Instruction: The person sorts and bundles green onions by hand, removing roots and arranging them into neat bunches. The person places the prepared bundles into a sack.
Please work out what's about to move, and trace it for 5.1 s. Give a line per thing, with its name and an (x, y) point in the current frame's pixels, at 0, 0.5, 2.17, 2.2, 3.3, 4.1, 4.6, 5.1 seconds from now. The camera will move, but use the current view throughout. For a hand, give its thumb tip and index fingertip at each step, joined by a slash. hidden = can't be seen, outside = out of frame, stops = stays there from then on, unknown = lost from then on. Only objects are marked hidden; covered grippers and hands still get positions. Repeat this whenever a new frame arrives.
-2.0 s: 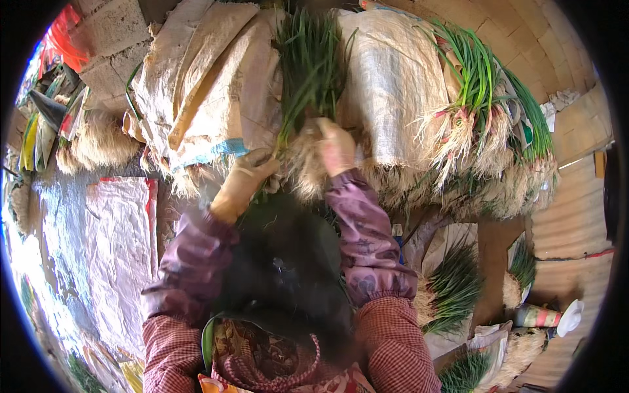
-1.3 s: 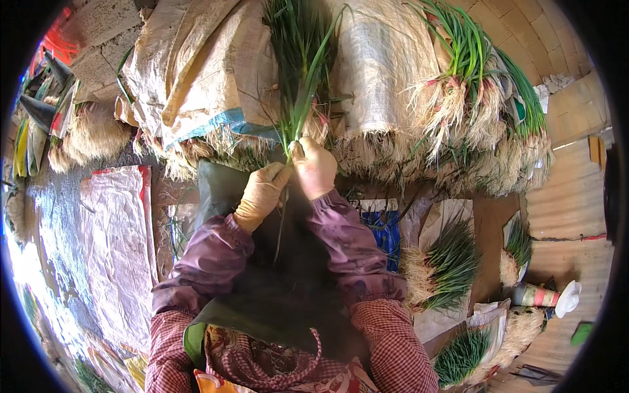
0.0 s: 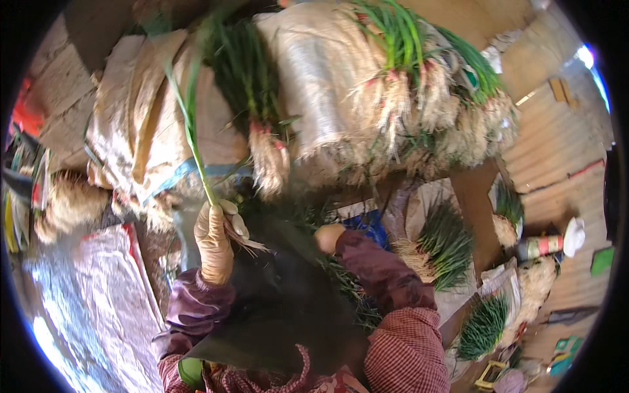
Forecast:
bunch of green onions: hidden hidden (253, 165) (245, 160) (242, 156) (238, 163) (239, 158) (213, 156)
single green onion: (192, 142) (394, 40) (366, 41) (366, 41) hidden hidden hidden hidden
left hand: (215, 205)/(232, 209) (286, 233)/(289, 237) (248, 223)/(253, 234) (243, 222)/(250, 232) (257, 202)/(271, 204) (237, 199)/(249, 211) (242, 204)/(259, 221) (244, 193)/(263, 195)
right hand: (319, 236)/(318, 230) (384, 48)/(373, 44) (295, 230)/(299, 226) (303, 235)/(305, 229) (260, 118)/(264, 115) (268, 168)/(252, 175) (292, 181)/(296, 185) (254, 107)/(261, 104)

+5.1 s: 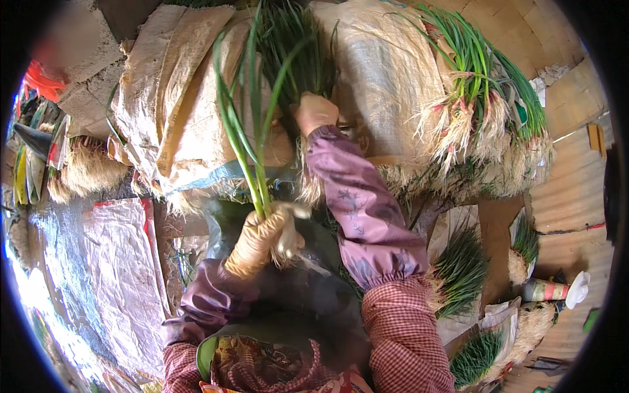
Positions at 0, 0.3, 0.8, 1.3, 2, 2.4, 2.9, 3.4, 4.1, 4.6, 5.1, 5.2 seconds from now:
bunch of green onions: (252, 162) (246, 157) (262, 170) (257, 170) (226, 160) (247, 175) (230, 173) (225, 166) (230, 184) (237, 189) (225, 184) (202, 182)
single green onion: hidden hidden hidden hidden hidden hidden hidden (321, 94) (291, 166) (292, 183) (331, 136) (438, 87)
left hand: (284, 210)/(303, 212) (281, 195)/(292, 201) (275, 223)/(286, 244) (274, 213)/(285, 226) (280, 199)/(291, 196) (283, 214)/(296, 229) (269, 229)/(281, 236) (280, 210)/(292, 208) (275, 222)/(285, 233) (283, 236)/(290, 253) (279, 236)/(292, 229) (261, 226)/(274, 215)
right hand: (299, 105)/(307, 103) (286, 183)/(296, 181) (318, 186)/(310, 194) (286, 190)/(289, 193) (311, 126)/(315, 126) (328, 172)/(321, 184) (314, 221)/(318, 219) (331, 125)/(331, 121) (325, 221)/(325, 218) (295, 230)/(298, 225) (339, 192)/(336, 179) (440, 127)/(431, 110)

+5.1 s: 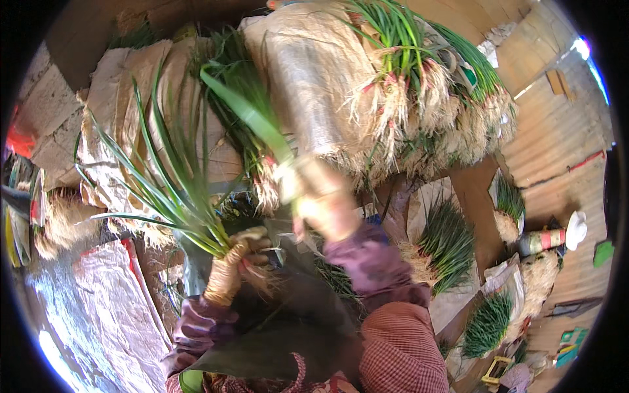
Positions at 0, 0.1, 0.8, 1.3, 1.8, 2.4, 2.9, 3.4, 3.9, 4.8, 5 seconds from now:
bunch of green onions: (187, 201) (164, 203) (182, 201) (185, 206) (194, 207) (134, 191) (173, 185) (182, 190) (191, 197) (191, 202) (186, 208)
single green onion: (270, 138) (364, 67) hidden hidden hidden hidden hidden hidden hidden hidden hidden
left hand: (244, 242)/(257, 234) (223, 234)/(236, 223) (241, 226)/(255, 221) (237, 231)/(251, 236) (228, 239)/(249, 250) (154, 218)/(164, 237) (235, 204)/(245, 200) (245, 216)/(251, 217) (235, 239)/(255, 237) (224, 256)/(242, 257) (224, 257)/(243, 254)
right hand: (288, 189)/(283, 177) (373, 105)/(362, 91) (250, 142)/(256, 146) (237, 208)/(244, 204) (280, 233)/(284, 225) (297, 238)/(301, 233) (253, 160)/(264, 160) (244, 198)/(253, 201) (240, 211)/(234, 224) (239, 206)/(218, 219) (222, 220)/(222, 224)

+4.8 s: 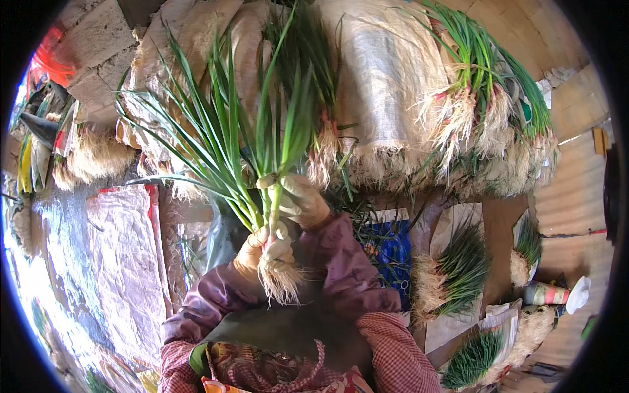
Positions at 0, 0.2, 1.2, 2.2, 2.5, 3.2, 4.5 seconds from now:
bunch of green onions: (241, 162) (231, 167) (188, 141) (214, 163) (208, 169) (222, 171) (220, 151)
single green onion: hidden hidden hidden (285, 153) (277, 171) (293, 174) (466, 66)
left hand: (261, 225)/(280, 230) (260, 225)/(280, 226) (233, 180)/(250, 177) (264, 207)/(268, 218) (260, 219)/(267, 231) (273, 221)/(282, 232) (277, 214)/(285, 216)
right hand: (290, 178)/(264, 185) (266, 188)/(263, 192) (333, 182)/(335, 179) (279, 190)/(286, 195) (340, 194)/(343, 195) (347, 218)/(347, 212) (478, 65)/(482, 69)

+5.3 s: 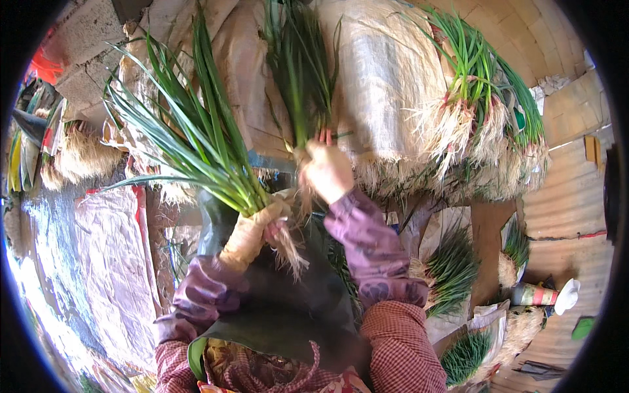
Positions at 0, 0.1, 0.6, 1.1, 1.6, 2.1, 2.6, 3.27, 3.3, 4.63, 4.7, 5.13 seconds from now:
bunch of green onions: (211, 152) (218, 155) (221, 166) (213, 165) (196, 166) (224, 174) (218, 180) (211, 172) (212, 172) (229, 155) (223, 158) (229, 155)
single green onion: hidden hidden hidden hidden hidden (292, 145) (300, 179) (300, 169) (299, 170) hidden hidden hidden
left hand: (279, 204)/(285, 205) (277, 200)/(279, 201) (258, 224)/(265, 236) (250, 214)/(258, 224) (241, 220)/(255, 202) (283, 224)/(286, 221) (265, 231)/(271, 234) (253, 226)/(264, 220) (254, 226)/(264, 222) (269, 223)/(286, 208) (270, 223)/(287, 211) (280, 211)/(285, 210)
right hand: (300, 154)/(305, 163) (279, 181)/(289, 186) (313, 206)/(311, 208) (269, 210)/(269, 205) (310, 185)/(315, 178) (291, 170)/(301, 173) (323, 169)/(318, 181) (279, 211)/(271, 198) (279, 214)/(275, 201) (392, 80)/(395, 78) (337, 102)/(344, 100) (293, 176)/(301, 177)

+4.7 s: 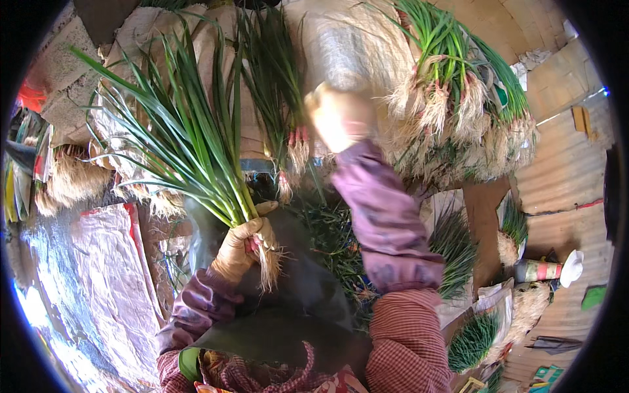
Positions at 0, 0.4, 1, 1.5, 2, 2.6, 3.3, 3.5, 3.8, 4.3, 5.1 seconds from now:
bunch of green onions: (206, 162) (213, 159) (211, 166) (214, 168) (197, 159) (222, 165) (219, 166) (207, 175) (208, 162) (219, 162) (222, 172)
left hand: (257, 221)/(274, 209) (267, 209)/(273, 208) (254, 215)/(262, 219) (270, 218)/(273, 223) (229, 207)/(250, 193) (268, 212)/(272, 211) (258, 219)/(266, 218) (240, 233)/(247, 234) (242, 217)/(263, 202) (268, 214)/(271, 210) (257, 235)/(264, 233)
right hand: (316, 97)/(323, 95) (277, 174)/(286, 174) (295, 187)/(301, 187) (265, 183)/(277, 183) (312, 221)/(319, 217) (277, 184)/(283, 186) (273, 178)/(274, 186) (308, 194)/(314, 200) (305, 144)/(311, 136) (276, 194)/(284, 193) (279, 221)/(276, 216)

